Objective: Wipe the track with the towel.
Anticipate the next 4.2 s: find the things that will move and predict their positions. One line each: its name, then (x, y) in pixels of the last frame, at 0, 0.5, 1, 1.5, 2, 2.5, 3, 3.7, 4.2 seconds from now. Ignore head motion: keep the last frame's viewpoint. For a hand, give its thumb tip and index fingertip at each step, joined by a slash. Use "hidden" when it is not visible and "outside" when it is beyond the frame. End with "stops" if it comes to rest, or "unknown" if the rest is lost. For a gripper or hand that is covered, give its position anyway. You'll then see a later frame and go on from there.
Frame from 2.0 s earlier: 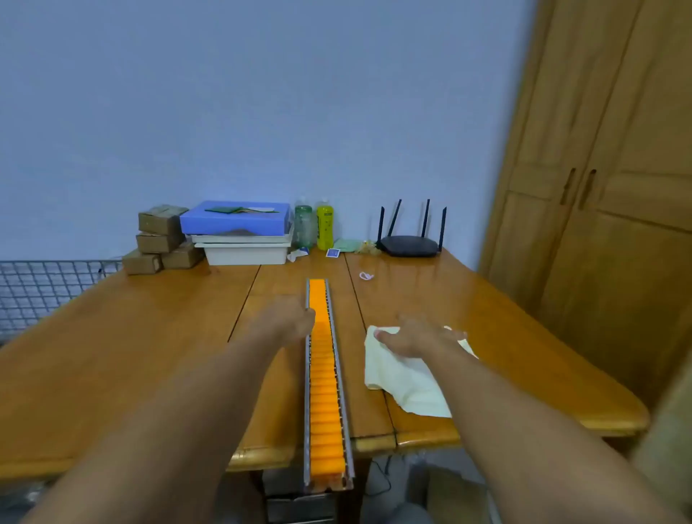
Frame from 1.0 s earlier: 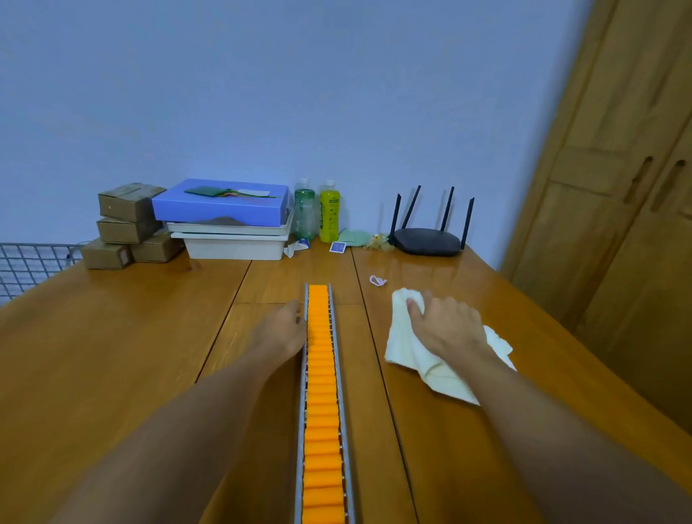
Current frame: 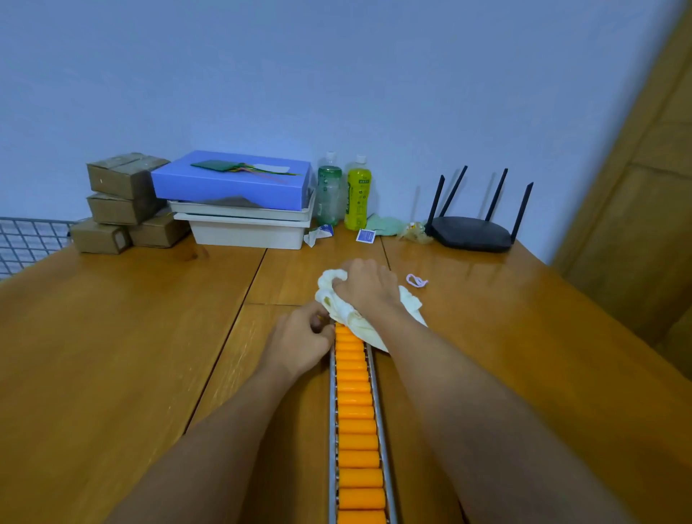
white towel: (365, 309) (388, 316) (416, 318) (368, 350) (378, 354) (407, 362) (453, 376) (396, 449) (421, 448)
left hand: (332, 324)/(334, 319) (332, 322)/(331, 314) (335, 322)/(331, 313) (320, 336)/(321, 329) (333, 322)/(327, 337) (334, 323)/(332, 316) (335, 348)/(331, 336) (328, 395)/(330, 425) (332, 395)/(336, 382)
right hand: (340, 278)/(344, 276) (356, 282)/(366, 281) (396, 267)/(403, 272) (336, 305)/(345, 310) (337, 311)/(346, 304) (363, 316)/(370, 311) (408, 313)/(422, 322) (338, 378)/(347, 369) (356, 383)/(366, 373)

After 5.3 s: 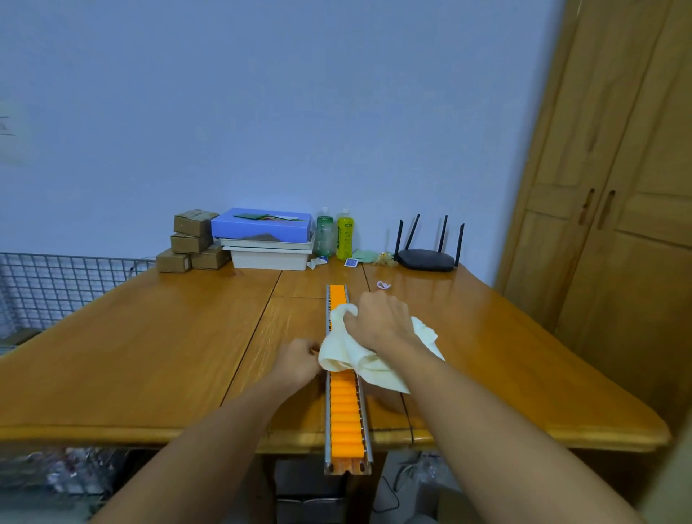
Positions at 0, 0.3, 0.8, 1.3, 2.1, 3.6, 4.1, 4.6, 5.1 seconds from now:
white towel: (376, 349) (360, 376) (370, 384) (416, 397) (376, 445) (459, 415) (432, 344) (414, 325) (413, 336)
left hand: (326, 357)/(328, 357) (312, 366)/(312, 375) (325, 367)/(316, 380) (326, 363)/(325, 377) (314, 413)/(303, 433) (314, 386)/(317, 392) (316, 329)/(316, 338) (317, 309)/(319, 316) (327, 311)/(328, 312)
right hand: (353, 308)/(362, 313) (328, 336)/(335, 337) (333, 346)/(339, 344) (370, 366)/(378, 368) (335, 390)/(345, 387) (423, 361)/(440, 370) (399, 304)/(407, 308) (384, 294)/(388, 290) (385, 312)/(389, 308)

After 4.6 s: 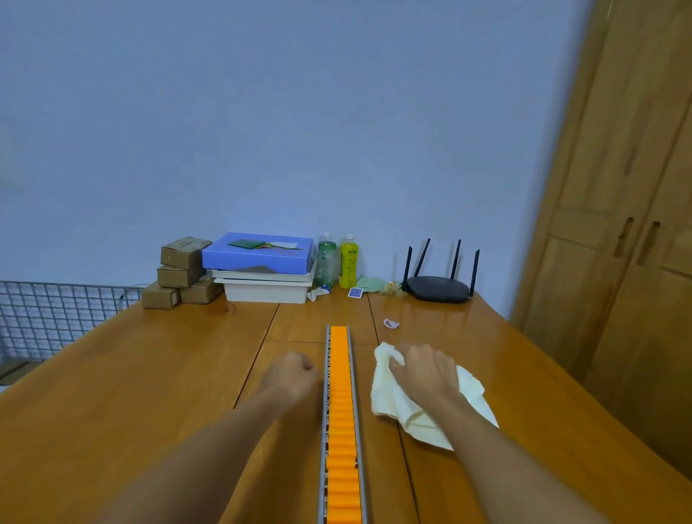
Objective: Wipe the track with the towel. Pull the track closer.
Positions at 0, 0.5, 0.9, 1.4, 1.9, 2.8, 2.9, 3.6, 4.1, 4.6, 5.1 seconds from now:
left hand: (313, 369)/(316, 378) (326, 367)/(327, 367) (326, 368)/(326, 366) (323, 354)/(324, 356) (339, 324)/(338, 320) (352, 336)/(343, 342) (352, 339)/(343, 346) (354, 368)/(343, 376) (357, 390)/(344, 400) (359, 421)/(344, 428) (362, 474)/(340, 480)
right hand: (392, 352)/(396, 345) (393, 368)/(398, 359) (385, 366)/(396, 354) (360, 336)/(364, 338) (365, 324)/(367, 333) (385, 337)/(387, 347) (387, 339)/(389, 349) (400, 372)/(399, 374) (406, 391)/(405, 377) (409, 423)/(411, 406) (424, 466)/(426, 452)

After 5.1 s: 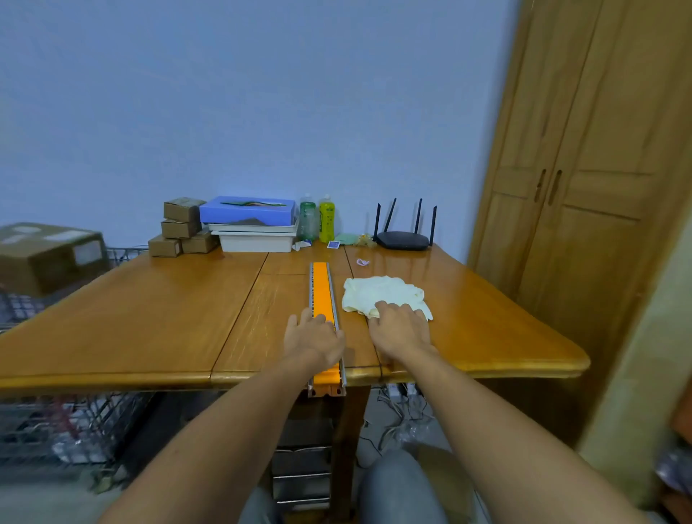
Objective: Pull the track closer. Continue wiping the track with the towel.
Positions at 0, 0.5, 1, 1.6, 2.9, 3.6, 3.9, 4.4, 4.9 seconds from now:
white towel: (385, 297) (385, 297) (385, 297) (385, 297) (385, 297) (387, 302) (381, 285) (331, 261) (335, 273)
left hand: (336, 321)/(323, 335) (338, 359)/(323, 367) (331, 405)/(328, 375) (310, 345)/(302, 348) (304, 273)/(297, 276) (312, 275)/(313, 273) (310, 275)/(313, 274) (309, 277)/(309, 283) (308, 278)/(311, 281)
right hand: (377, 312)/(380, 312) (391, 336)/(388, 320) (395, 346)/(396, 328) (390, 326)/(394, 320) (353, 283)/(367, 270) (356, 281)/(363, 279) (360, 260)/(367, 259) (309, 245)/(316, 245) (314, 259)/(320, 258)

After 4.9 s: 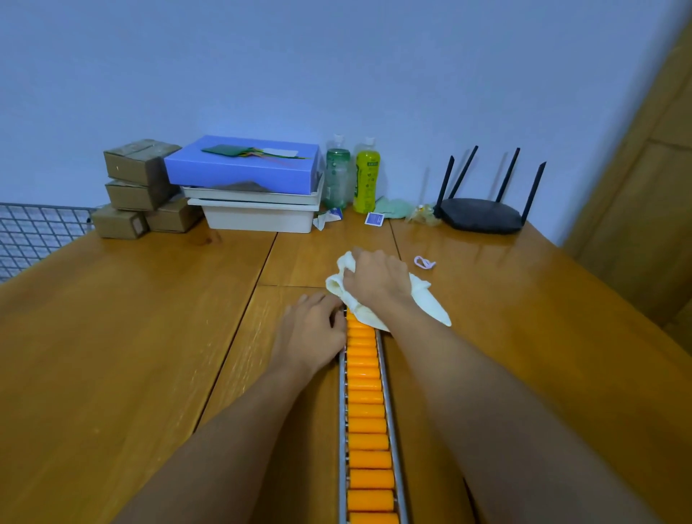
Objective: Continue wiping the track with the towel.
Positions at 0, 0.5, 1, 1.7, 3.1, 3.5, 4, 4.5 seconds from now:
white towel: (384, 293) (418, 307) (385, 320) (415, 341) (416, 429) (449, 439) (520, 493) outside
left hand: (338, 309)/(342, 312) (339, 308)/(344, 300) (332, 314)/(329, 329) (338, 312)/(344, 313) (327, 405)/(329, 432) (339, 392)/(345, 381) (338, 429)/(346, 410) outside
right hand: (349, 268)/(358, 264) (395, 268)/(403, 269) (355, 277)/(357, 273) (365, 313)/(369, 298) (353, 385)/(357, 366) (380, 393)/(387, 377) (443, 432)/(443, 420) (382, 497)/(383, 440)

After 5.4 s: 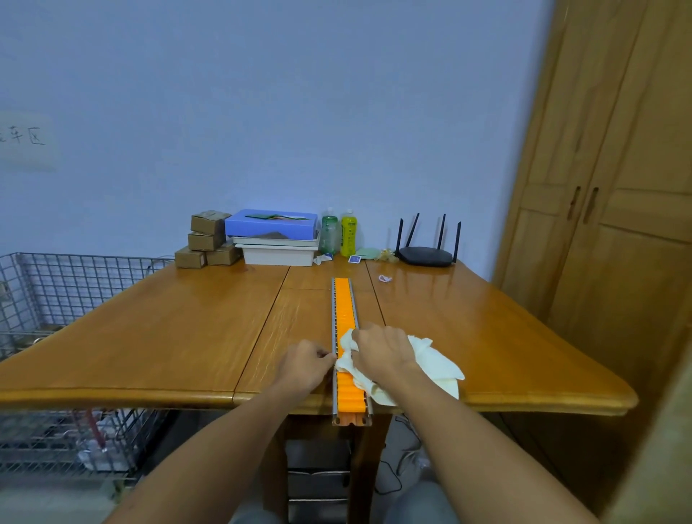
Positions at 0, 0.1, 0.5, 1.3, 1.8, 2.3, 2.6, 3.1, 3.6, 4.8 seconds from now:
white towel: (399, 366) (407, 370) (419, 365) (387, 406) (415, 409) (448, 399) (438, 372) (424, 329) (414, 341) (412, 338)
left hand: (335, 353)/(336, 364) (334, 352)/(332, 369) (336, 369)/(333, 381) (322, 396)/(323, 413) (337, 388)/(328, 411) (331, 367)/(323, 388) (325, 350)/(318, 363) (327, 335)/(327, 342) (327, 328)/(327, 336) (321, 321)/(321, 331)
right hand: (355, 343)/(360, 338) (366, 349)/(370, 346) (377, 333)/(378, 327) (345, 377)/(345, 368) (372, 380)/(379, 374) (398, 366)/(415, 370) (393, 339)/(407, 349) (388, 300)/(390, 293) (381, 316)/(384, 310) (382, 313)/(385, 308)

